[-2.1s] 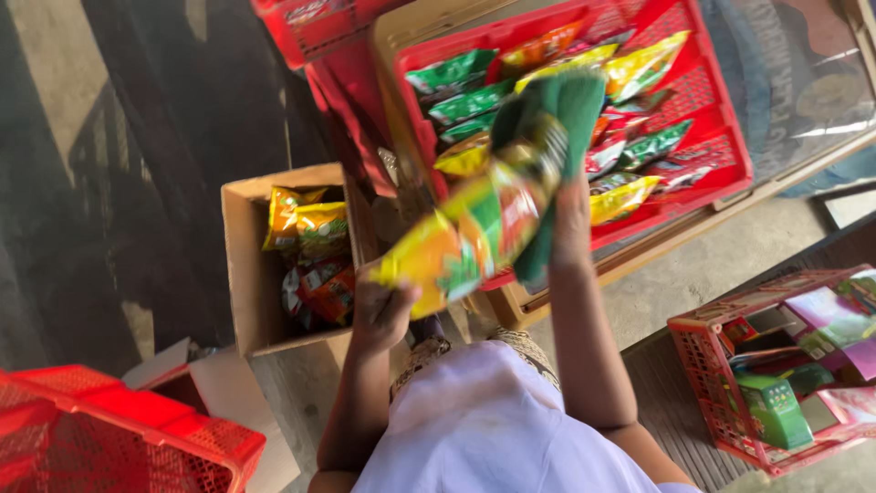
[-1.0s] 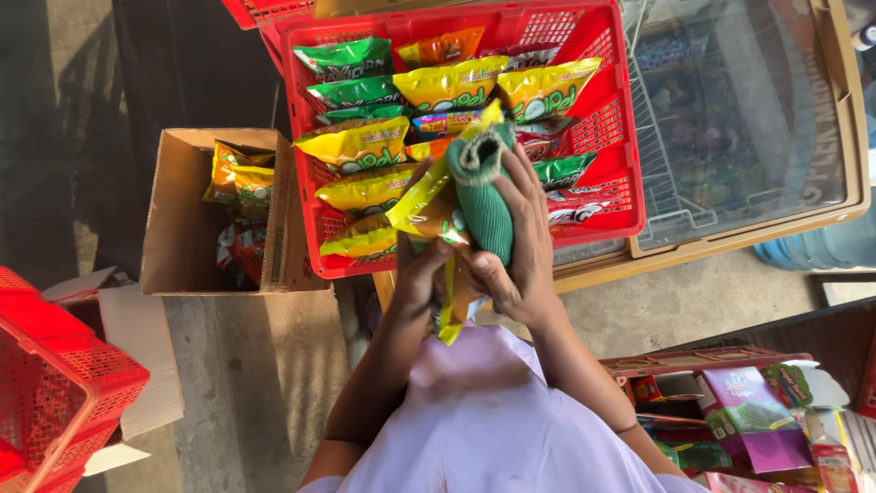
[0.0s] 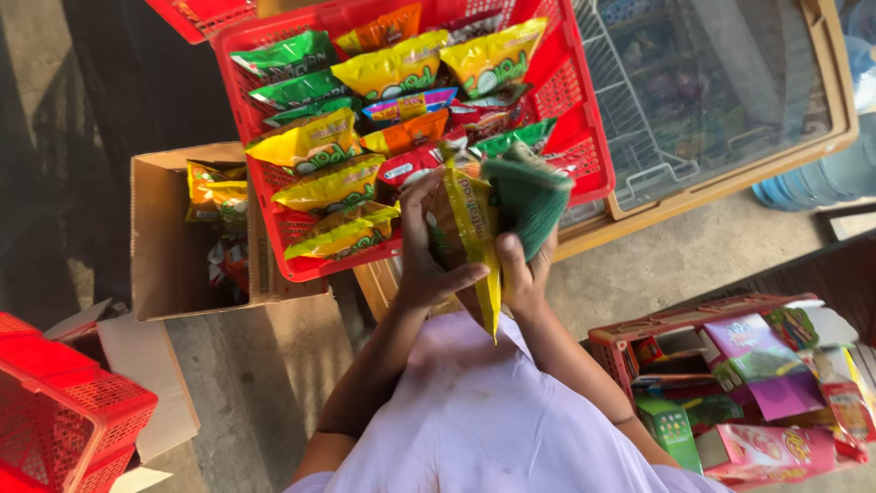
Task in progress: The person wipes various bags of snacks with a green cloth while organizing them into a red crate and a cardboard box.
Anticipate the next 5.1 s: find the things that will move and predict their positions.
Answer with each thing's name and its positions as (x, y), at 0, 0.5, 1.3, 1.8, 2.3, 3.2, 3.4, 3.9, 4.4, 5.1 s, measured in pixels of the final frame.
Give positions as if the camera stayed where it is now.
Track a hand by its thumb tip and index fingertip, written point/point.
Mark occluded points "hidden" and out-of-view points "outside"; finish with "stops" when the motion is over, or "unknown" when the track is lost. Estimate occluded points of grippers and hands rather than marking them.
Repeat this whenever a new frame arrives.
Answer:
green cloth: (528, 199) (491, 224) (632, 186) (636, 254) (706, 239) outside outside outside outside (591, 43)
yellow chip bag: (468, 233) (412, 216) (565, 257) (578, 241) (625, 184) outside outside outside (508, 10) (500, 48)
yellow chip bag: (493, 59) (493, 59) (493, 59) (493, 59) (493, 59) (493, 59) (493, 59) (496, 67) (495, 88) (501, 92)
left hand: (482, 263)/(438, 176) (373, 219)/(382, 142) (520, 290)/(523, 248) (552, 257)/(572, 206) (508, 69)/(508, 6) (468, 34)/(470, 36) (502, 24)/(491, 6) (493, 46)/(500, 30) (492, 104)/(491, 82) (494, 104)/(483, 66)
right hand: (511, 233)/(535, 182) (480, 238)/(469, 193) (647, 222)/(651, 192) (610, 266)/(641, 199) (681, 215)/(708, 199) outside outside outside (553, 4)/outside (517, 24)/(520, 11)

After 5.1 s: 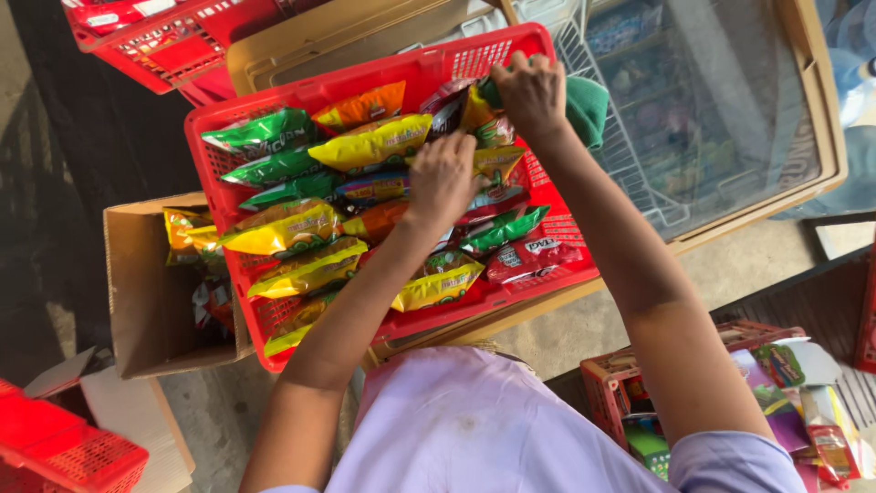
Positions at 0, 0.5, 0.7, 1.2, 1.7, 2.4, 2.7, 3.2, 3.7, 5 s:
green cloth: (578, 107) (604, 108) (607, 194) (465, 249) (181, 367) (208, 326) (232, 332) (199, 334) (57, 262) (488, 369)
yellow chip bag: (485, 112) (497, 99) stops
yellow chip bag: (207, 246) (207, 246) (207, 246) (207, 246) (207, 246) (235, 237) (246, 240) (175, 266) (70, 321) (424, 361)
left hand: (479, 176)/(467, 138) (518, 184)/(497, 115) (528, 166)/(482, 95) (448, 358)/(415, 273) (122, 415)/(94, 373) (247, 244)/(236, 223) (239, 249)/(236, 229) (182, 275)/(184, 274) (55, 369)/(90, 343) (436, 371)/(407, 307)
right hand: (501, 85)/(503, 74) (576, 108)/(607, 55) (576, 187)/(612, 146) (439, 264)/(487, 215) (167, 375)/(164, 342) (204, 303)/(215, 297) (224, 310)/(238, 305) (183, 318)/(213, 292) (26, 276)/(67, 224) (480, 397)/(498, 298)

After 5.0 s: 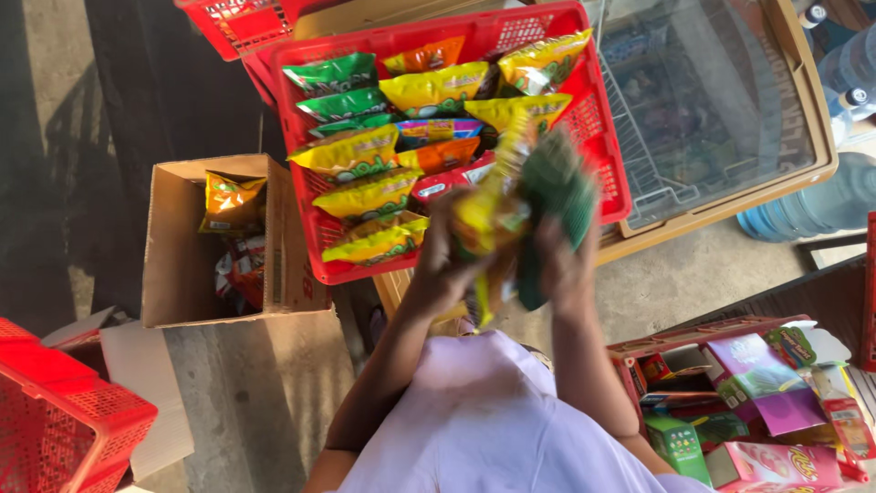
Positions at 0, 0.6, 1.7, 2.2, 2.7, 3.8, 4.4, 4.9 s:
green cloth: (556, 205) (671, 260) (687, 42) (566, 38) (609, 62) (588, 109) (640, 99) (533, 140)
yellow chip bag: (495, 212) (594, 229) (611, 79) (562, 81) hidden (568, 92) (569, 116) (569, 116)
yellow chip bag: (517, 112) (517, 112) (519, 125) (519, 130) (523, 133) (522, 124) (502, 108) (502, 108)
left hand: (493, 251)/(470, 193) (601, 272)/(640, 260) (500, 137)/(511, 107) (493, 128)/(504, 115) (499, 152)/(504, 114) (490, 115)/(499, 109) (526, 228)/(508, 173) (500, 251)/(483, 208)
right hand: (553, 217)/(564, 151) (689, 267)/(653, 228) (677, 64)/(669, 44) (591, 48)/(582, 29) (531, 87)/(516, 73) (571, 134)/(615, 95) (606, 95)/(631, 78) (498, 162)/(510, 148)

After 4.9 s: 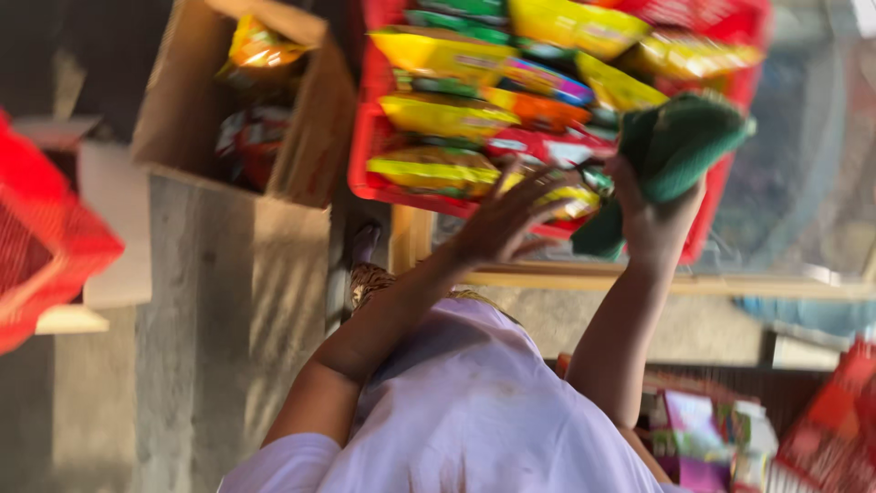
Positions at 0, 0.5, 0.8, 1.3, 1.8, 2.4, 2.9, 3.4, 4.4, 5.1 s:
green cloth: (671, 151) (269, 139) (278, 114) (311, 113) (251, 12) (358, 78) (317, 148) (584, 229) (784, 271) (761, 13)
orange snack bag: hidden (274, 151) (274, 151) (278, 141) (230, 86) (241, 113) (341, 19) (564, 220) (760, 202) (690, 16)
pink and dark red snack bag: hidden hidden hidden hidden hidden hidden hidden hidden (652, 22) outside
left hand: (560, 246)/(570, 197) (178, 165)/(149, 150) (252, 147)/(246, 140) (269, 140)/(258, 137) (221, 115)/(225, 126) (171, 106)/(195, 124) (316, 84)/(376, 32) (523, 237)/(590, 203) (634, 2)/(629, 11) outside
right hand: (616, 156)/(638, 147) (253, 165)/(261, 129) (262, 127)/(278, 104) (291, 122)/(314, 99) (237, 25)/(250, 36) (361, 124)/(383, 75) (295, 204)/(345, 118) (596, 249)/(578, 213) (746, 249)/(780, 238) (763, 35)/outside

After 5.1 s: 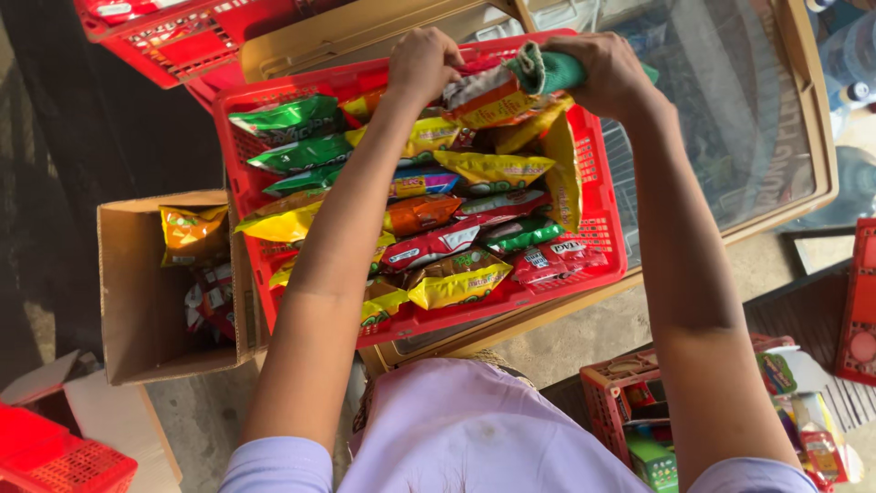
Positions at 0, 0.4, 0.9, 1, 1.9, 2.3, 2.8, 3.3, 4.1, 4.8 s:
green cloth: (554, 68) (512, 94) (538, 110) (537, 103) (177, 404) (191, 318) (229, 288) (233, 298) outside (350, 343)
yellow chip bag: (194, 234) (194, 234) (194, 234) (194, 234) (194, 234) (194, 234) (199, 225) (188, 232) (63, 260) (288, 279)
orange snack bag: (495, 99) (479, 125) (455, 145) (454, 140) (483, 123) stops
pink and dark red snack bag: (463, 79) (468, 82) (487, 74) (485, 69) (469, 89) stops
left hand: (460, 75)/(460, 62) (460, 70)/(461, 61) (457, 70)/(457, 65) (453, 71)/(454, 49) (173, 399)/(156, 390) (174, 293)/(155, 284) (216, 228)/(163, 215) (201, 247)/(168, 241) (77, 304)/(42, 282) (178, 322)/(120, 248)
right hand: (568, 83)/(541, 46) (525, 100)/(495, 74) (468, 125)/(448, 104) (466, 126)/(445, 96) (169, 427)/(159, 398) (172, 332)/(171, 305) (209, 295)/(229, 262) (213, 305)/(232, 270) outside (367, 333)/(342, 275)

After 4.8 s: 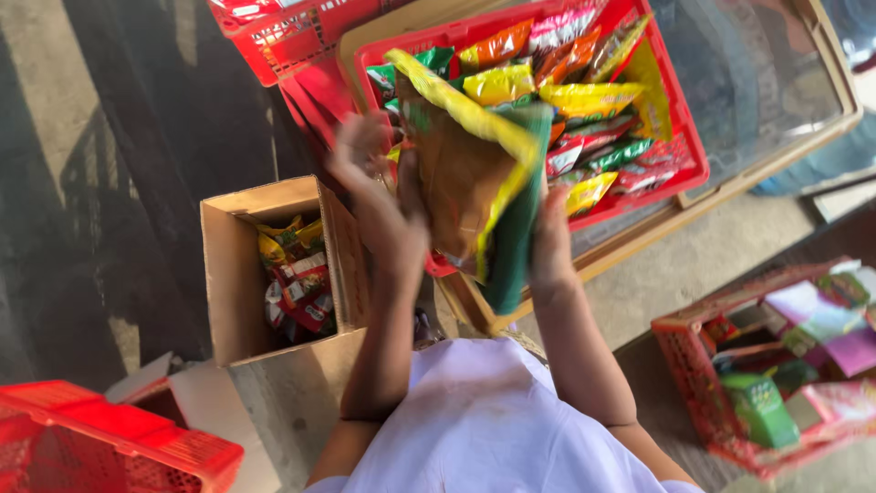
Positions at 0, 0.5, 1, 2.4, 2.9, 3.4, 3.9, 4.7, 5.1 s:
green cloth: (520, 212) (700, 141) (709, 174) (808, 225) (823, 295) (761, 228) (721, 176) (741, 204) (737, 123)
yellow chip bag: (463, 164) (633, 210) (618, 168) (737, 187) (822, 257) (802, 159) (727, 115) (712, 134) (700, 124)
left hand: (426, 159)/(361, 119) (632, 247)/(592, 150) (568, 148)/(576, 123) (731, 221)/(707, 178) (784, 287)/(820, 212) (674, 174)/(639, 162) (651, 173)/(634, 172) (644, 194)/(645, 142) (643, 192)/(647, 133)
right hand: (549, 186)/(502, 162) (717, 139)/(695, 87) (687, 186)/(686, 128) (800, 226)/(815, 206) (819, 276)/(845, 233) (815, 198)/(818, 194) (731, 139)/(773, 140) (710, 180)/(773, 157) (685, 164)/(761, 73)

